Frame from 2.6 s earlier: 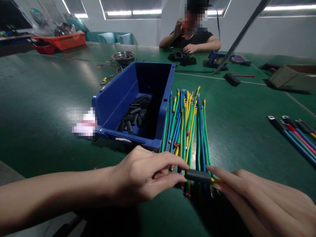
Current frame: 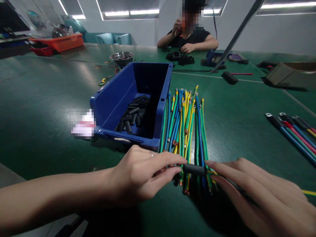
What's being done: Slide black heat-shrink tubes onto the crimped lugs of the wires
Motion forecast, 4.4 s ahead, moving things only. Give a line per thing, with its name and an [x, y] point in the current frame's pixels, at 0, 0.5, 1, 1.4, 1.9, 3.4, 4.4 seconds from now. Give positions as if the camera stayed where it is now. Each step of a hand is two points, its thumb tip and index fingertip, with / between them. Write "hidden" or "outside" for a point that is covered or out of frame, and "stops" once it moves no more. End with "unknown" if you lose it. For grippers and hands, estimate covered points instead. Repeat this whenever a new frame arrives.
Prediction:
left hand: [176, 170]/[184, 162] [175, 167]/[184, 158] [175, 169]/[185, 162] [175, 167]/[183, 158] [173, 166]/[180, 163] [179, 174]/[182, 164] [180, 176]/[184, 166]
right hand: [221, 177]/[207, 165] [222, 177]/[202, 166] [220, 180]/[200, 166] [222, 176]/[198, 165] [215, 178]/[204, 165] [220, 182]/[207, 175] [218, 183]/[205, 177]

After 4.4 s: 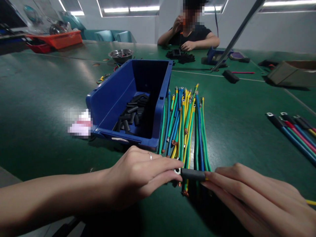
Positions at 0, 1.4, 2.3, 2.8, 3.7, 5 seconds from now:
yellow-green wire with ring lug: [247, 187] [251, 187] [248, 187] [250, 188] [255, 191] [256, 184]
left hand: [179, 177]/[183, 167] [180, 179]/[183, 167] [176, 177]/[180, 168] [179, 179]/[183, 171] [180, 183]/[182, 170] [170, 172]/[169, 184]
right hand: [218, 184]/[205, 178] [226, 185]/[210, 180] [223, 183]/[210, 182] [222, 187]/[210, 184] [230, 192]/[207, 179] [225, 183]/[215, 175]

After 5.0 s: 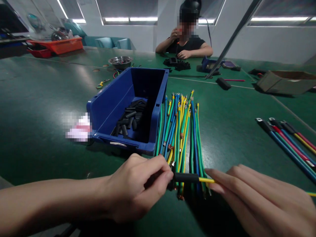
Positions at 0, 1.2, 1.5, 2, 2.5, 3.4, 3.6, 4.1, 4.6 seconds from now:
yellow-green wire with ring lug: [244, 186] [237, 185] [237, 185] [236, 185] [237, 185] [238, 186] [237, 185] [239, 181] [242, 174]
black heat-shrink tube: [187, 178] [191, 177] [191, 177] [192, 177] [192, 177] [192, 177] [192, 176] [189, 177] [194, 164]
left hand: [167, 175]/[165, 188] [172, 177]/[174, 172] [171, 177]/[175, 171] [172, 178]/[176, 173] [171, 177]/[177, 173] [171, 176]/[176, 171] [170, 175]/[173, 173] [168, 178]/[172, 183] [163, 164]/[169, 163]
right hand: [218, 185]/[209, 178] [233, 188]/[203, 176] [233, 190]/[202, 175] [230, 190]/[202, 174] [226, 191]/[202, 175] [227, 195]/[208, 180] [227, 192]/[207, 179] [214, 182]/[210, 173] [235, 179]/[230, 179]

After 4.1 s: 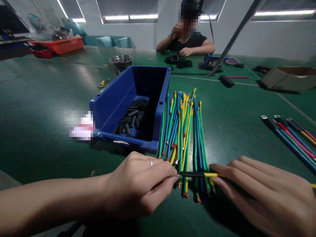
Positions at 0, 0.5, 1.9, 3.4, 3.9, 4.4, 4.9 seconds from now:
yellow-green wire with ring lug: [244, 178] [247, 172] [239, 173] [233, 171] [235, 171] stops
black heat-shrink tube: [193, 174] [197, 162] [217, 120] [212, 126] [214, 125] [216, 126] [217, 126]
left hand: [172, 176]/[176, 181] [167, 163]/[173, 161] [166, 173]/[167, 171] [168, 174]/[168, 177] [169, 176]/[162, 176] [166, 173]/[159, 179] [167, 172]/[161, 176]
right hand: [218, 180]/[213, 171] [240, 177]/[234, 176] [226, 151]/[221, 142] [225, 155]/[232, 158] [227, 156]/[236, 162] [228, 157]/[238, 163] [227, 156]/[233, 158]

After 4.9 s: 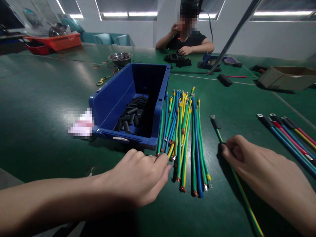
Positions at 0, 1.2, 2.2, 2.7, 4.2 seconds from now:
yellow-green wire with ring lug: [233, 168] [233, 169] [264, 154] [278, 152] hidden
black heat-shrink tube: [215, 123] [214, 123] [238, 116] [252, 118] hidden
left hand: [166, 168]/[160, 171] [161, 166]/[158, 171] [162, 169]/[159, 177] [162, 170]/[158, 179] [162, 169]/[159, 179]
right hand: [224, 152]/[230, 154] [221, 149]/[227, 152] [248, 136]/[256, 142] [262, 137]/[271, 143] unknown

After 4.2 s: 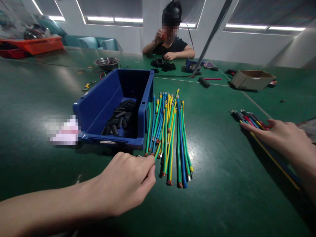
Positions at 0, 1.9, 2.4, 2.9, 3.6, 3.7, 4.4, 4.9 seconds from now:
yellow-green wire with ring lug: hidden hidden [274, 150] [269, 145] [255, 134] stops
black heat-shrink tube: hidden hidden [248, 118] [246, 117] [241, 115] stops
bunch of sleeved red, blue and yellow wires: hidden hidden [279, 144] [273, 140] [258, 129] stops
left hand: [150, 167]/[148, 177] [151, 167]/[148, 177] [154, 167]/[147, 173] [155, 167]/[151, 164] [169, 186]/[175, 170] [168, 183]/[174, 170] [171, 192]/[168, 176] [160, 180]/[169, 174]

